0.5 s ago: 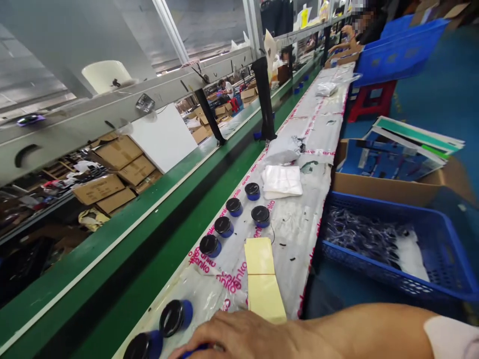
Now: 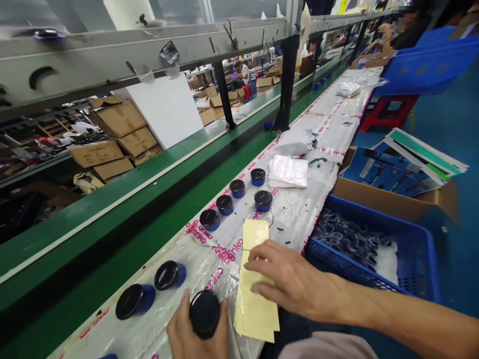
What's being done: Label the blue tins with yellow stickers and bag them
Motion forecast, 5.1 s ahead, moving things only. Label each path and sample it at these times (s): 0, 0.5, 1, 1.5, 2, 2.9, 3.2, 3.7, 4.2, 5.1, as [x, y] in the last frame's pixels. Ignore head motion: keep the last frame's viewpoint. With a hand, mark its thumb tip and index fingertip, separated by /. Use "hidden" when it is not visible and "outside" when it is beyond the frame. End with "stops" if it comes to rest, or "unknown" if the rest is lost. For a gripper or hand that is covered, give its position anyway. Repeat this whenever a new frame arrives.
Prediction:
blue tin with black lid: [204, 312] [208, 303] [208, 303] [208, 303] [208, 303] [208, 303] [207, 311] [215, 305] [210, 310] [211, 310]
right hand: [254, 280]/[246, 267] [274, 302]/[261, 286] [276, 297]/[265, 278] [277, 286]/[265, 280] [276, 287]/[270, 292] [251, 275]/[257, 284] [236, 285]/[242, 294] [218, 292]/[227, 299] [220, 302]/[224, 310] [221, 300]/[219, 310]

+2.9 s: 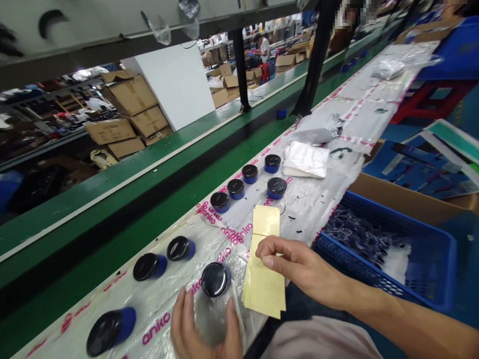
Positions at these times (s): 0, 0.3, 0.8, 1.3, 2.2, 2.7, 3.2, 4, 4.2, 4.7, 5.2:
right hand: [262, 258]/[266, 267] [247, 265]/[251, 274] [228, 269]/[236, 276] [228, 279]/[232, 286] [229, 277]/[227, 286] [227, 280]/[226, 288] [226, 280]/[226, 286] [226, 278]/[225, 284] [225, 277]/[225, 284] [224, 282]/[221, 282] [217, 286]/[219, 271]

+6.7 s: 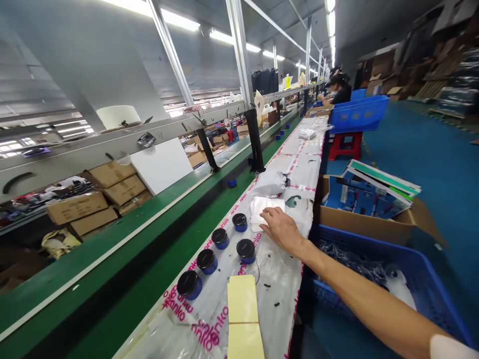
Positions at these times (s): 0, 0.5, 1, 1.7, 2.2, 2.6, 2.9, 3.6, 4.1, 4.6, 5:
clear plastic bag: hidden [263, 214] [252, 220] [240, 263] [238, 268] [232, 258] [233, 253] [237, 226] [242, 245] [242, 244] [243, 239]
right hand: [261, 227]/[259, 222] [266, 219]/[268, 221] [250, 217]/[252, 218] [231, 254]/[233, 254] [230, 252]/[236, 256] [237, 242]/[239, 246] [245, 238]/[243, 241] [252, 232]/[247, 235] [258, 244]/[256, 247] [260, 257]/[260, 260] [253, 226]/[250, 228]

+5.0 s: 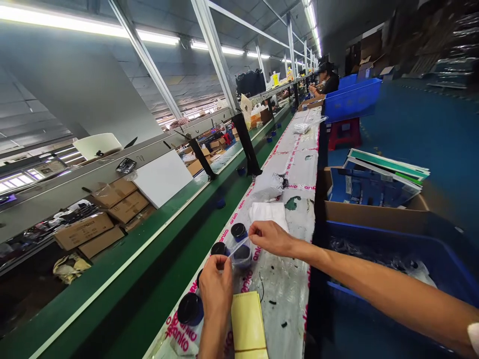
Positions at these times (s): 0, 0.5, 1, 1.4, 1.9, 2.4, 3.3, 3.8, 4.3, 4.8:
blue tin with black lid: [242, 256] [249, 259] [254, 252] stops
clear plastic bag: [242, 254] [248, 255] [255, 252] [251, 253] stops
clear plastic bag: hidden hidden [265, 216] [263, 218] [257, 221] [236, 218] [234, 229] stops
left hand: [228, 257]/[228, 263] [250, 263]/[244, 251] [254, 257]/[254, 259] [255, 231]/[250, 229] [258, 214]/[249, 215] [225, 211]/[223, 217] [228, 232]/[225, 233] [232, 240]/[231, 241] [230, 237]/[228, 237] [233, 238]/[228, 239]
right hand: [252, 238]/[249, 241] [260, 218]/[257, 216] [265, 228]/[263, 231] [259, 216]/[261, 221] [251, 210]/[254, 213] [243, 201]/[244, 202] [244, 222]/[244, 222] [248, 228]/[250, 230] [249, 233]/[250, 234] [247, 228]/[249, 229]

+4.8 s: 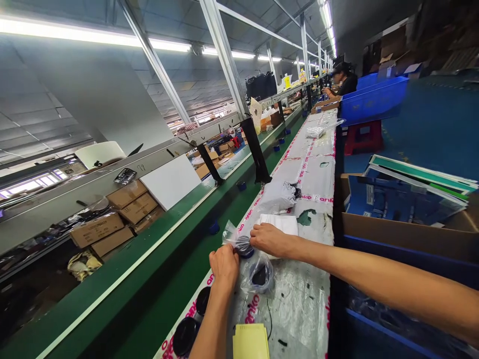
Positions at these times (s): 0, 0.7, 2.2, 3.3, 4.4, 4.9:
blue tin with black lid: [244, 246] [242, 248] [250, 233] stops
clear plastic bag: [238, 240] [241, 245] [250, 230] [246, 231] stops
clear plastic bag: hidden hidden [273, 234] [269, 233] [240, 240] [220, 256]
left hand: [239, 253]/[233, 254] [237, 251]/[231, 250] [242, 225]/[238, 224] [266, 240]/[263, 237] [247, 234]/[239, 234] [221, 249]/[218, 249]
right hand: [255, 244]/[256, 245] [252, 249]/[256, 251] [274, 248]/[276, 248] [274, 236]/[276, 240] [236, 233]/[240, 235] [207, 249]/[219, 248]

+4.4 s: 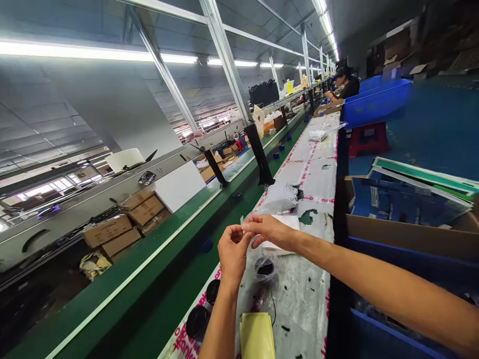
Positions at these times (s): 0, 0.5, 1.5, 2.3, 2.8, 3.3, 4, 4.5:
blue tin with black lid: hidden [230, 270] [230, 270] [230, 270] [229, 268] [229, 261] [232, 247] [238, 247]
clear plastic bag: [246, 234] [227, 251] [214, 244] [227, 266] [229, 256] [228, 257] [229, 247] [236, 245]
left hand: [253, 229]/[245, 230] [230, 242]/[226, 242] [213, 246]/[211, 248] [224, 270]/[220, 270] [225, 270]/[220, 269] [229, 265]/[225, 264] [223, 243]/[219, 248] [219, 237]/[221, 237]
right hand: [243, 228]/[246, 230] [218, 241]/[227, 242] [222, 243]/[225, 239] [242, 266]/[243, 265] [243, 267]/[247, 273] unknown

